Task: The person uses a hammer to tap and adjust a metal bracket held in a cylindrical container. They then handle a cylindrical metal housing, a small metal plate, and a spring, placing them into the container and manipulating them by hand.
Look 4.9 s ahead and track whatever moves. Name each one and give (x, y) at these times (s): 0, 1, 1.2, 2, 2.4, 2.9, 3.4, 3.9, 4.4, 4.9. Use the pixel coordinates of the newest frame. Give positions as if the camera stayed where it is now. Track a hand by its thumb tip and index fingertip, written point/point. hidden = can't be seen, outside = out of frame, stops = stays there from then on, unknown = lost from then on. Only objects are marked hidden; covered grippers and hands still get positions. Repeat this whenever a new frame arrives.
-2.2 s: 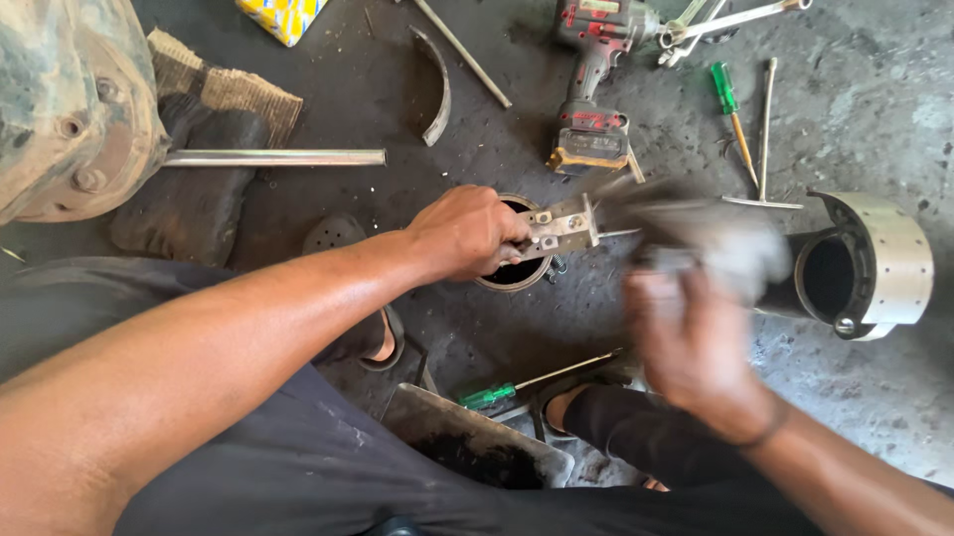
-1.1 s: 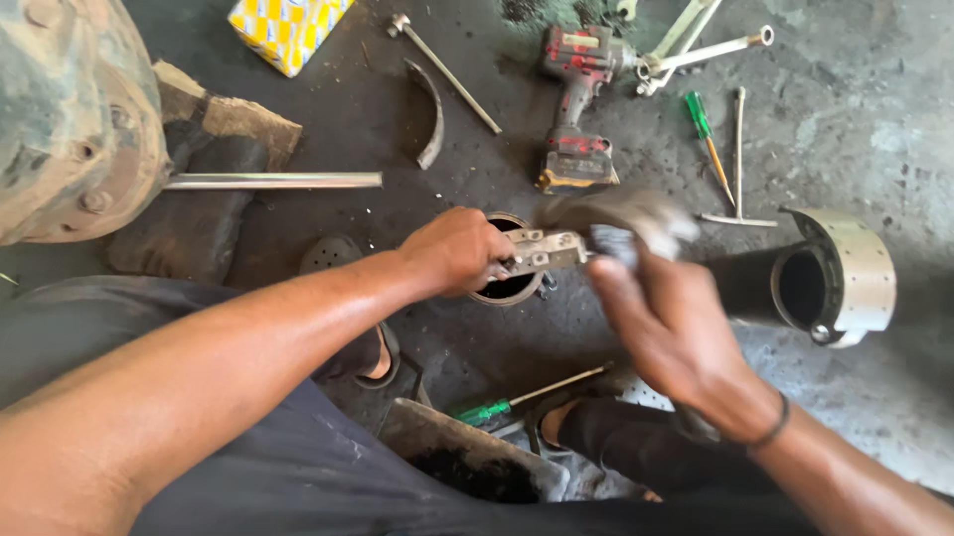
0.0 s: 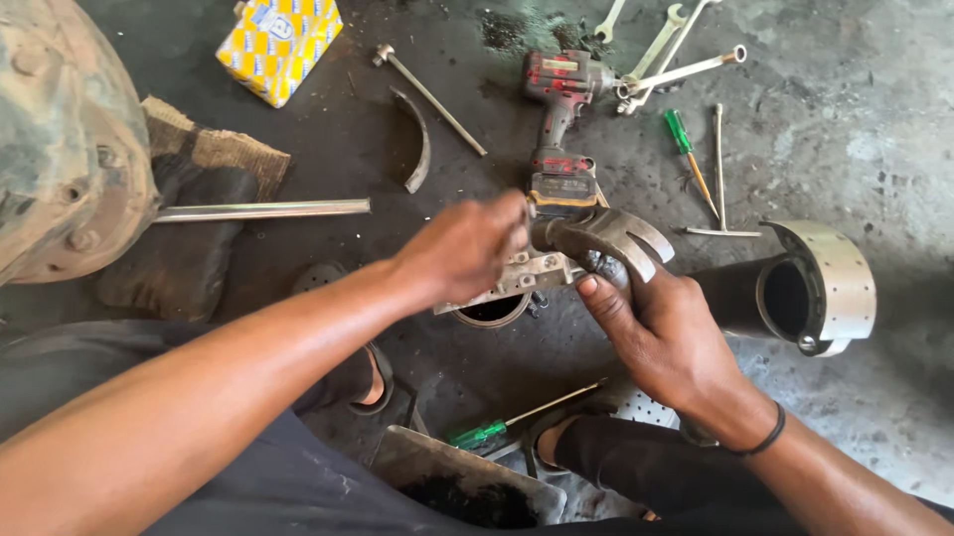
steel claw hammer: (611, 268) (590, 290) (583, 290) (572, 290) (561, 275) (560, 280) (564, 277) (563, 275) stops
curved metal brake shoe (bracket): (510, 278) (499, 271) (488, 258) (492, 258) (498, 262) (485, 307) stops
small steel pin punch: (531, 213) hidden hidden hidden hidden hidden (520, 227) (514, 232) (514, 239) (518, 249)
left hand: (521, 239)/(513, 229) (449, 322)/(461, 307) (454, 324)/(462, 310) (470, 330)/(472, 322) (478, 333)/(476, 327) (496, 299)/(479, 290) (527, 239)/(530, 231) (519, 245)/(523, 238) (521, 250)/(522, 241) (522, 260)/(529, 253)
right hand: (583, 281)/(581, 244) (569, 287)/(590, 313) (563, 288)/(585, 303) (553, 288)/(574, 303) (549, 277)/(561, 272) (550, 280)/(564, 269) (551, 277)/(565, 284) (552, 275)/(565, 289) (555, 271)/(569, 275) (555, 274)/(566, 274)

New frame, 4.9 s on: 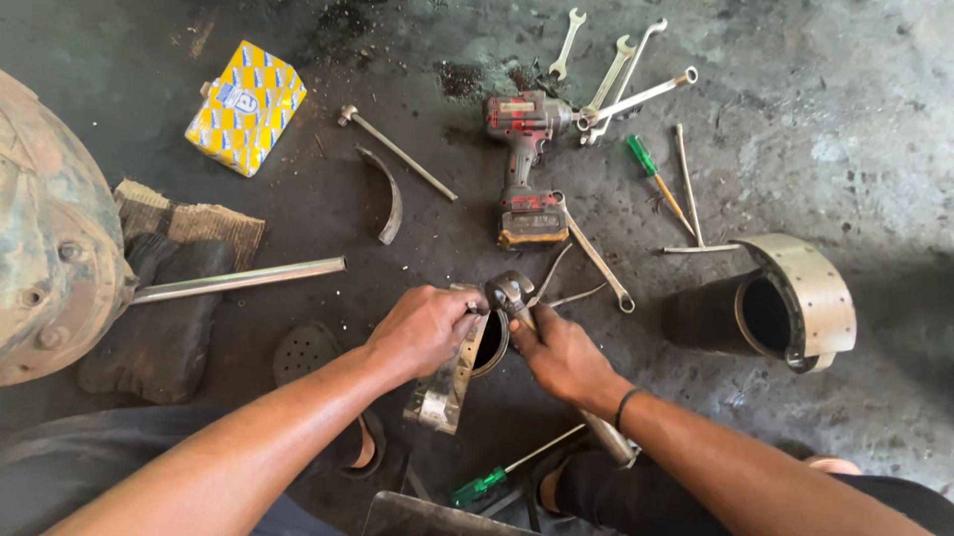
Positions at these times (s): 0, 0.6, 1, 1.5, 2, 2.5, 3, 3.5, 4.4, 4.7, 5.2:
steel claw hammer: (523, 317) (529, 315) (539, 314) (541, 319) (524, 347) (524, 375) (522, 368) (528, 336) (532, 325) (528, 324) (525, 321)
small steel pin punch: (473, 307) (479, 325) (474, 312) (474, 316) hidden hidden hidden hidden hidden hidden hidden
left hand: (478, 317)/(484, 308) (476, 331)/(486, 317) (480, 324)/(482, 311) (475, 327)/(484, 315) (469, 329)/(459, 329) (459, 329)/(459, 322) (462, 331)/(465, 326) (467, 327)/(471, 324) (475, 328)/(463, 324) (478, 327)/(474, 323) (470, 327)/(455, 328)
right hand: (515, 324)/(529, 319) (519, 319)/(537, 324) (527, 317)/(545, 342) (528, 326)/(540, 328) (529, 379)/(534, 344) (529, 387)/(524, 350) (526, 393)/(532, 355) (518, 354)/(535, 336) (525, 348)/(538, 323) stops

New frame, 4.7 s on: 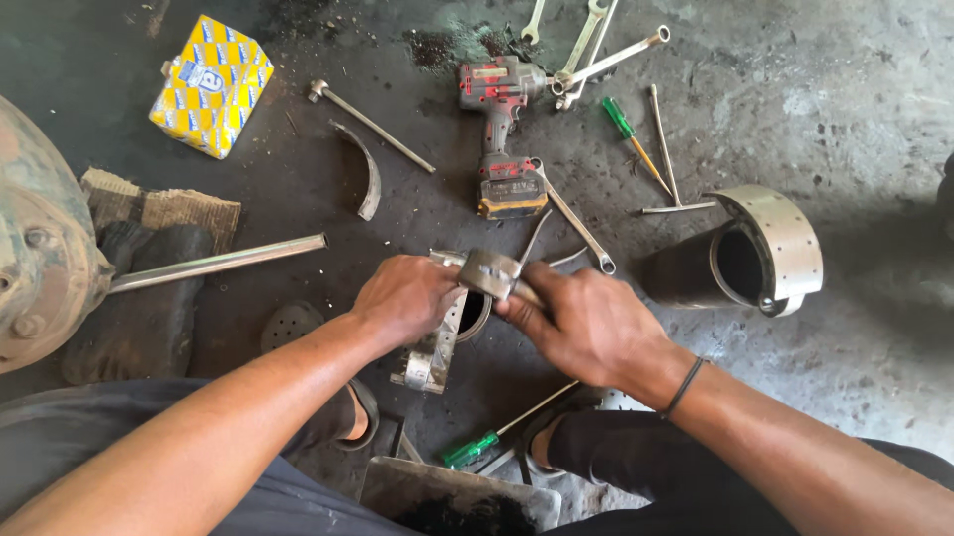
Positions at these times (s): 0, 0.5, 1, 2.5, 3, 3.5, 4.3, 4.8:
steel claw hammer: (510, 286) (506, 282) (508, 291) (533, 275) (526, 275) (504, 343) (491, 379) (498, 337)
curved metal brake shoe (bracket): (440, 328) (437, 330) (437, 333) (444, 324) (444, 328) (451, 308) (455, 321) (439, 325)
left hand: (463, 294)/(459, 291) (455, 295)/(441, 297) (454, 295)/(452, 290) (462, 261)/(462, 257) (464, 273)/(468, 262) (453, 303)/(476, 277) stops
right hand: (502, 306)/(524, 288) (504, 308)/(516, 286) (501, 320)/(493, 280) (521, 288)/(545, 300) (516, 286)/(543, 302) (507, 364)/(526, 333) (488, 406)/(516, 374) (501, 360)/(529, 335)

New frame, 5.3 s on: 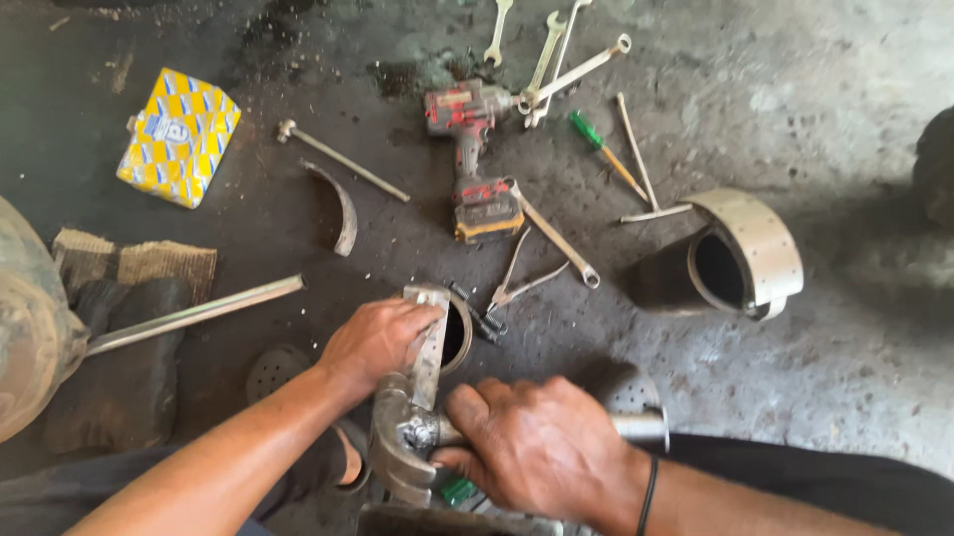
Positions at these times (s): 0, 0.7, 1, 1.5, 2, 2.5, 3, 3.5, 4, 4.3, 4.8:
steel claw hammer: (440, 433) (464, 360) (469, 373) (474, 361) (475, 355) (486, 318) (462, 309) (458, 297) (454, 301) (461, 303) (464, 302)
curved metal brake shoe (bracket): (422, 365) (409, 378) (403, 376) (409, 370) (408, 367) (408, 364) (406, 369) (401, 370) (384, 371) stops
small steel pin punch: hidden hidden hidden hidden hidden (430, 322) (427, 325) (423, 324) (414, 313) (375, 283) (383, 294)
left hand: (425, 334)/(438, 310) (423, 340)/(437, 312) (423, 338)/(441, 318) (417, 337)/(439, 307) (421, 338)/(440, 318) (419, 330)/(419, 315) (419, 329)/(411, 320) (425, 328)/(410, 322) (420, 318)/(398, 323) (387, 279)/(367, 290) (396, 303)/(386, 293)
right hand: (443, 459)/(475, 419) (466, 385)/(486, 353) (472, 398)/(495, 365) (475, 384)/(493, 353) (479, 378)/(494, 349) (473, 337)/(500, 336) (448, 301)/(482, 339) (454, 297)/(484, 329) (443, 303)/(481, 319) (448, 306)/(482, 321) (451, 304)/(484, 321)

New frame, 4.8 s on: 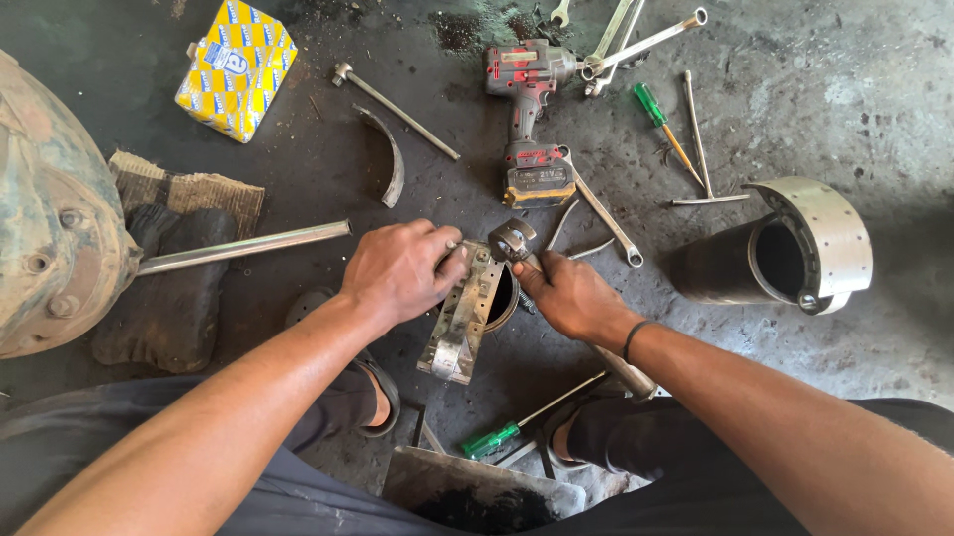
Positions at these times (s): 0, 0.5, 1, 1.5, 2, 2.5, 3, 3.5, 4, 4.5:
steel claw hammer: (528, 264) (524, 266) (526, 266) (523, 262) (507, 266) (478, 321) (484, 312) (491, 297) (499, 287) (515, 283)
curved metal brake shoe (bracket): (462, 313) (462, 313) (462, 313) (467, 313) (467, 312) (475, 297) (480, 303) (494, 268) (484, 311) (488, 317)
small steel pin punch: (450, 246) (447, 245) (440, 261) (441, 266) (445, 270) hidden hidden hidden hidden hidden
left hand: (463, 256)/(453, 245) (463, 254)/(467, 244) (456, 266)/(468, 255) (457, 269)/(468, 255) (461, 278)/(469, 259) (465, 291)/(479, 260) (468, 308)/(484, 257) (456, 294)/(469, 245) (473, 304)/(481, 250) (492, 300)/(505, 251)
right hand: (516, 264)/(544, 287) (515, 267)/(542, 286) (517, 267)/(544, 284) (514, 270)/(548, 290) (506, 287)/(539, 282) (485, 348)/(516, 324) (491, 342)/(524, 316) (492, 326)/(504, 289) (506, 318)/(517, 282) (519, 303)/(545, 278)

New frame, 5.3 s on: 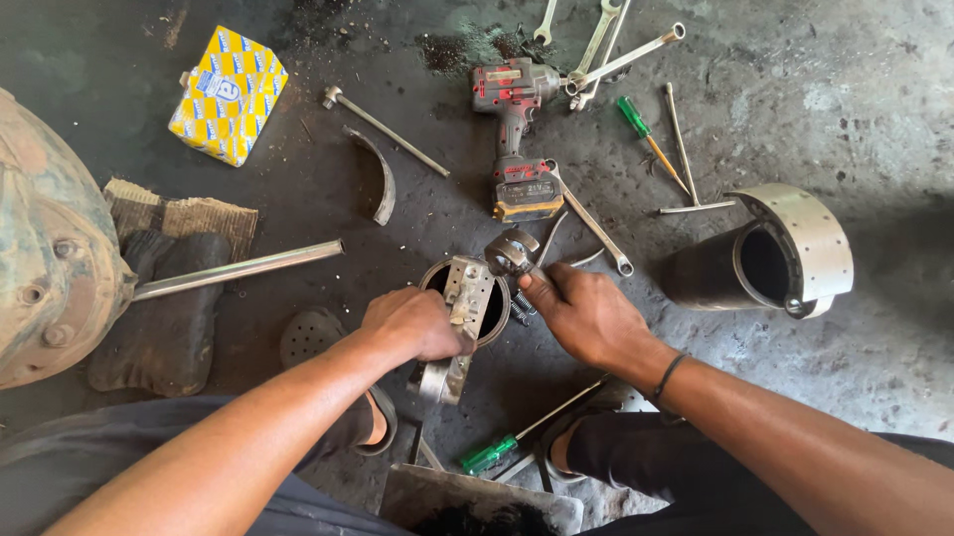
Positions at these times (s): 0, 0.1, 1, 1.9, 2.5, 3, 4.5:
steel claw hammer: (528, 272) (529, 273) (531, 281) (535, 280) (530, 271) (531, 312) (496, 278)
curved metal brake shoe (bracket): (455, 328) (456, 330) (467, 275) (469, 278) (471, 279) (471, 279) (467, 291)
small steel pin punch: hidden hidden (462, 285) (473, 271) (425, 260) (430, 263) (445, 279)
left hand: (467, 348)/(430, 330) (467, 351)/(436, 333) (471, 296)/(454, 286) (458, 292)/(450, 283) (429, 255)/(433, 259) (436, 280)/(443, 279) (447, 294)/(446, 285)
right hand: (520, 279)/(554, 307) (521, 280)/(555, 308) (524, 289)/(559, 317) (528, 290)/(561, 313) (523, 280)/(548, 311) (516, 316)/(548, 342) (482, 296)/(518, 318)

